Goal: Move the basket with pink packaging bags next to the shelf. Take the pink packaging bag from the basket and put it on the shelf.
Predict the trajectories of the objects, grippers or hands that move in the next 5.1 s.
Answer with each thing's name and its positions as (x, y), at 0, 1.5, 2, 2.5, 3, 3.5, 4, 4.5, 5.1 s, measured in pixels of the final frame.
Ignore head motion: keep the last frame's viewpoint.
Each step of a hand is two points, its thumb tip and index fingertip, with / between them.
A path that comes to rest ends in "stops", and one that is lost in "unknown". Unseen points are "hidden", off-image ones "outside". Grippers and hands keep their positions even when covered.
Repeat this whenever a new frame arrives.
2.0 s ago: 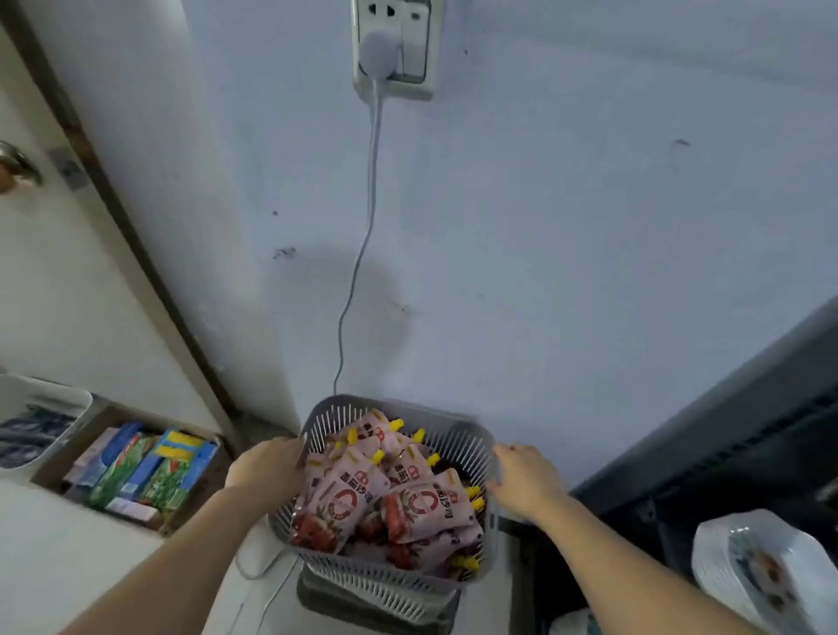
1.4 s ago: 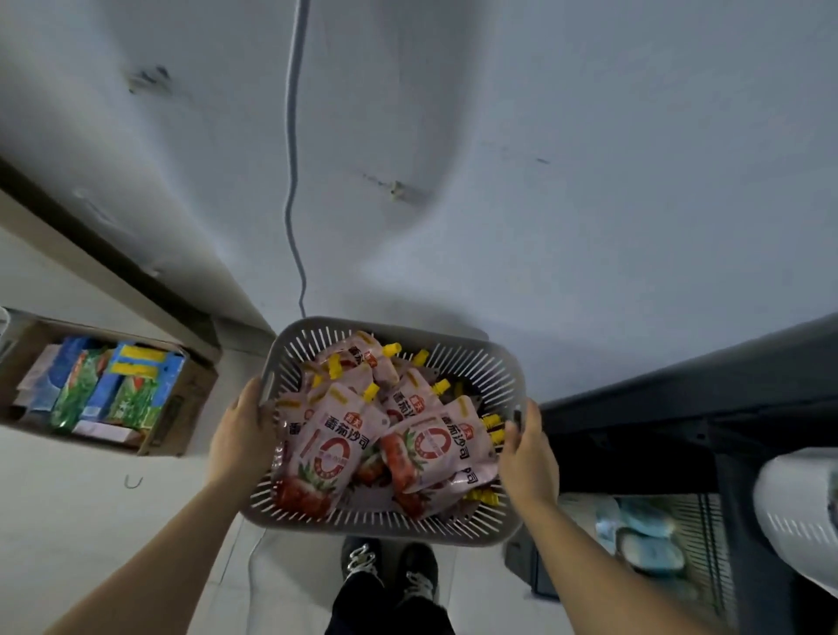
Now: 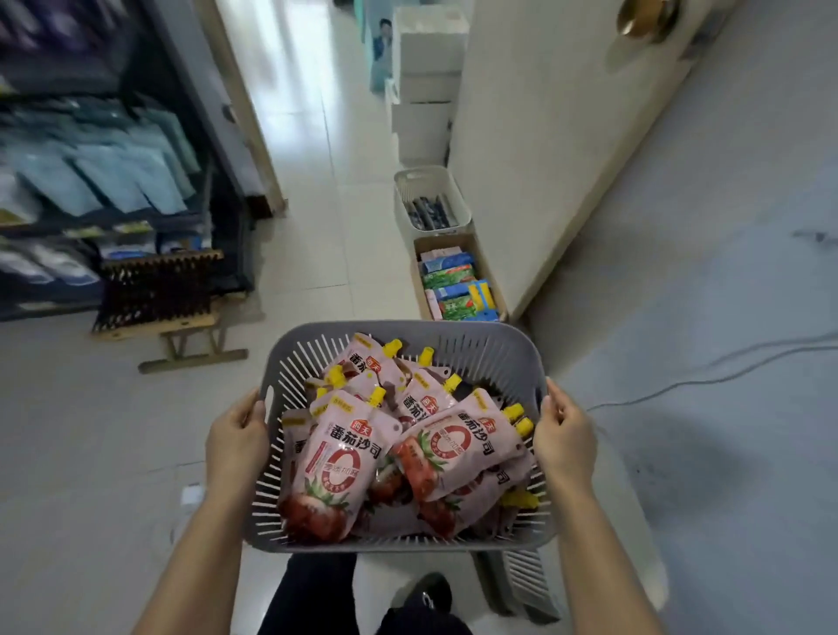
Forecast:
gray plastic basket: (403, 439) outside outside outside outside outside outside outside outside
pink ketchup pouch with yellow cap: (339, 465) (339, 465) (339, 465) (339, 465) (339, 465) (339, 465) (339, 465) outside outside
pink ketchup pouch with yellow cap: (456, 443) (456, 443) (456, 443) (456, 443) (456, 443) (456, 443) (456, 443) outside outside
left hand: (259, 403)/(269, 386) outside outside outside outside outside outside outside outside
right hand: (552, 396)/(548, 376) outside outside outside outside outside outside outside outside

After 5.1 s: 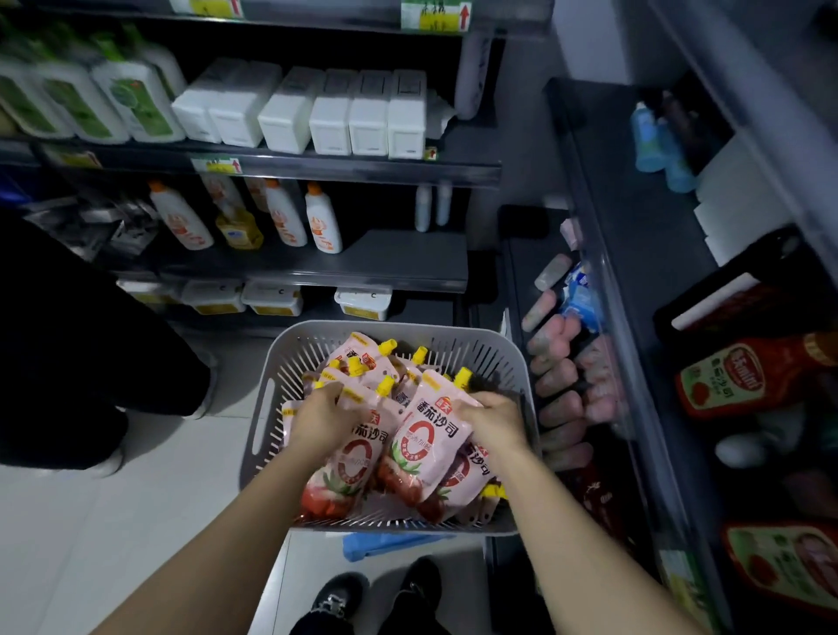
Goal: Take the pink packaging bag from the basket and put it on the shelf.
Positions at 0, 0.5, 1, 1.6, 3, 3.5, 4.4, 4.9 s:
pink ketchup pouch with yellow cap: (354, 456) (376, 428) (545, 430) hidden hidden hidden hidden hidden
pink ketchup pouch with yellow cap: (423, 439) (448, 435) (647, 471) hidden hidden hidden hidden hidden
left hand: (369, 411)/(342, 392) (391, 397)/(383, 391) (579, 400)/(583, 389) unknown
right hand: (450, 409)/(457, 401) (465, 414)/(467, 422) (783, 537)/(771, 541) unknown

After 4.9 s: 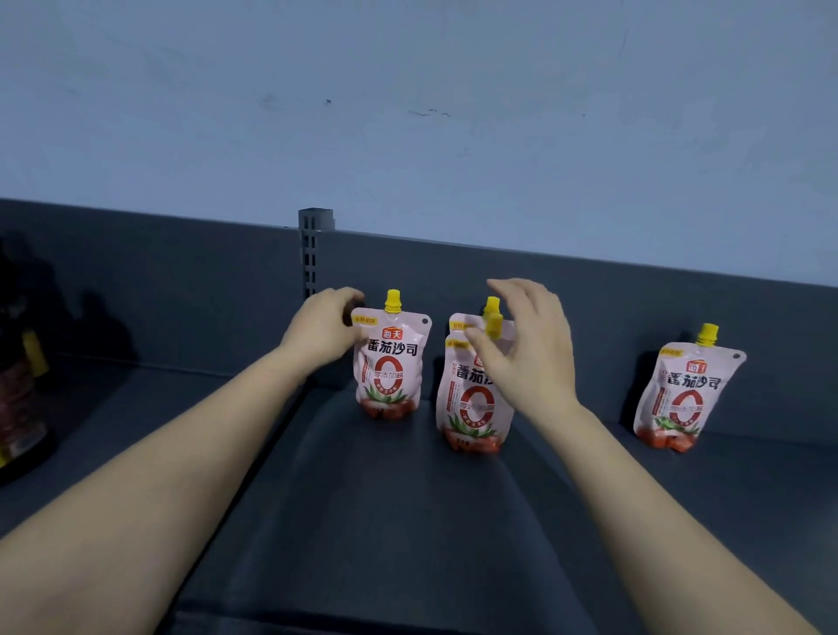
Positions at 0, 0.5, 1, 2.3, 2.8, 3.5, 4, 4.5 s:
left hand: (366, 331)/(362, 294) (181, 412)/(179, 360) outside unknown
right hand: (472, 328)/(489, 284) (261, 434)/(266, 369) outside outside outside outside outside outside

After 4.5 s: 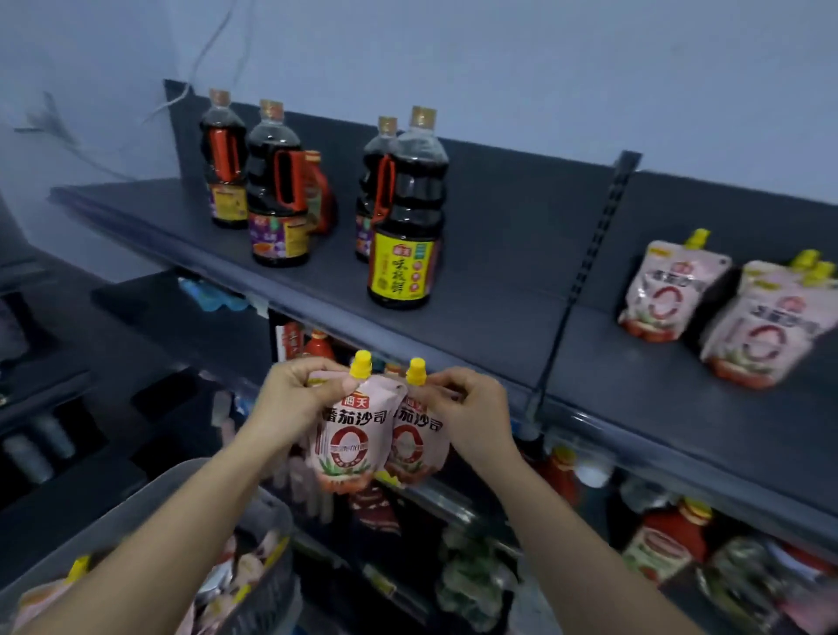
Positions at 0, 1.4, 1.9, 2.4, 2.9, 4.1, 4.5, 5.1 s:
pink ketchup pouch with yellow cap: (351, 435) (684, 325) (662, 312) (659, 312) (660, 310) stops
pink ketchup pouch with yellow cap: (412, 435) (808, 361) (783, 352) (780, 354) (784, 353) outside stops
left hand: (356, 386)/(356, 386) (711, 271)/(715, 270) (685, 268)/(687, 263) (675, 273)/(686, 262) (672, 274)/(687, 258) (467, 397)/(463, 349) (270, 511)/(258, 465) outside
right hand: (410, 387)/(415, 389) (830, 307)/(836, 306) (811, 308)/(814, 305) (814, 310)/(813, 305) (816, 309)/(824, 293) (596, 415)/(586, 350) (438, 480)/(426, 422) (179, 580)/(177, 519)

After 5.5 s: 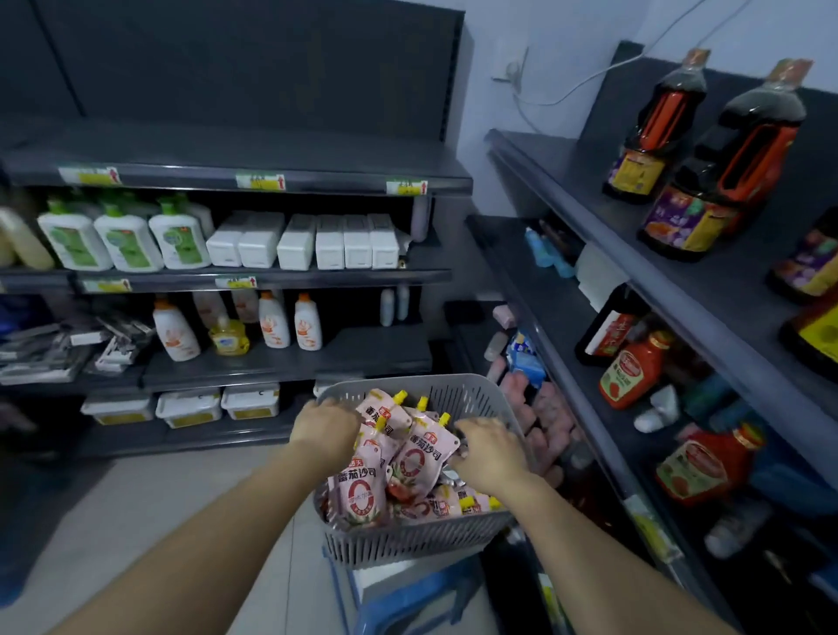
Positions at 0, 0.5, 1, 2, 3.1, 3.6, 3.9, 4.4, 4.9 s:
pink ketchup pouch with yellow cap: (360, 491) (362, 497) (370, 493) (604, 455) hidden hidden hidden hidden hidden
pink ketchup pouch with yellow cap: (419, 458) (419, 454) (415, 462) (705, 481) hidden hidden hidden hidden hidden
left hand: (343, 439)/(349, 423) (352, 462)/(345, 448) (370, 464)/(362, 453) (612, 411)/(615, 405) unknown
right hand: (450, 454)/(455, 433) (438, 452)/(448, 443) (430, 443)/(433, 450) (751, 460)/(744, 465) unknown

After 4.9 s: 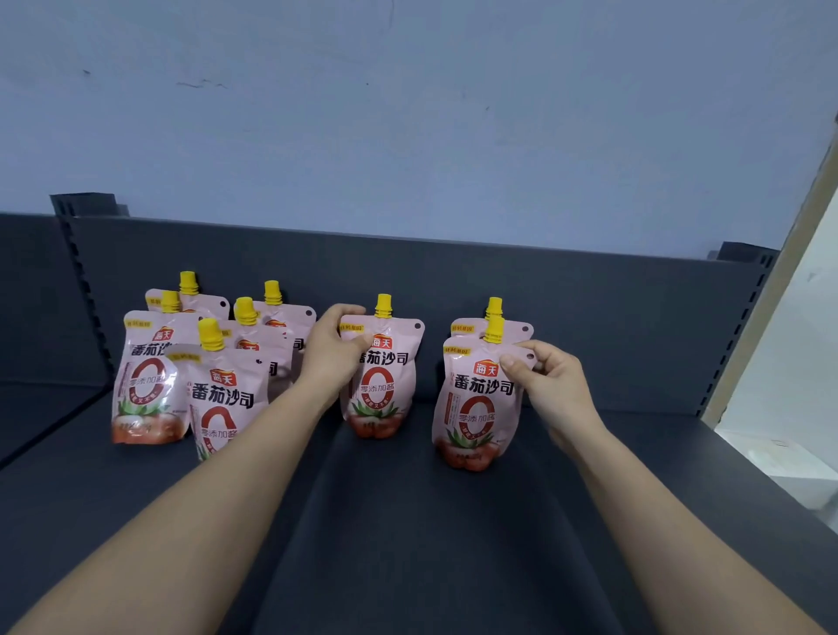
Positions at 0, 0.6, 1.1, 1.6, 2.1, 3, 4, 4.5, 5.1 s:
pink ketchup pouch with yellow cap: (224, 406) (224, 406) (224, 406) (224, 406) (224, 406) (224, 406) (229, 420) (235, 417) (237, 418)
pink ketchup pouch with yellow cap: (378, 376) (383, 374) (384, 373) (388, 370) (388, 370) (386, 355) stops
pink ketchup pouch with yellow cap: (479, 405) (509, 403) (566, 393) (565, 381) stops
left hand: (367, 336)/(366, 312) (372, 333)/(376, 325) (379, 336)/(373, 314) (364, 328)/(373, 319) (371, 327)/(375, 311) (349, 300)/(351, 257) (127, 371)/(122, 317) (156, 382)/(159, 314) (145, 353)/(156, 322)
right hand: (503, 358)/(498, 349) (535, 356)/(530, 355) (593, 350)/(591, 349) (591, 340)/(588, 339) (596, 346)/(590, 335) (483, 293)/(492, 249) (137, 324)/(153, 296) (148, 342)/(160, 322) (147, 348)/(162, 328)

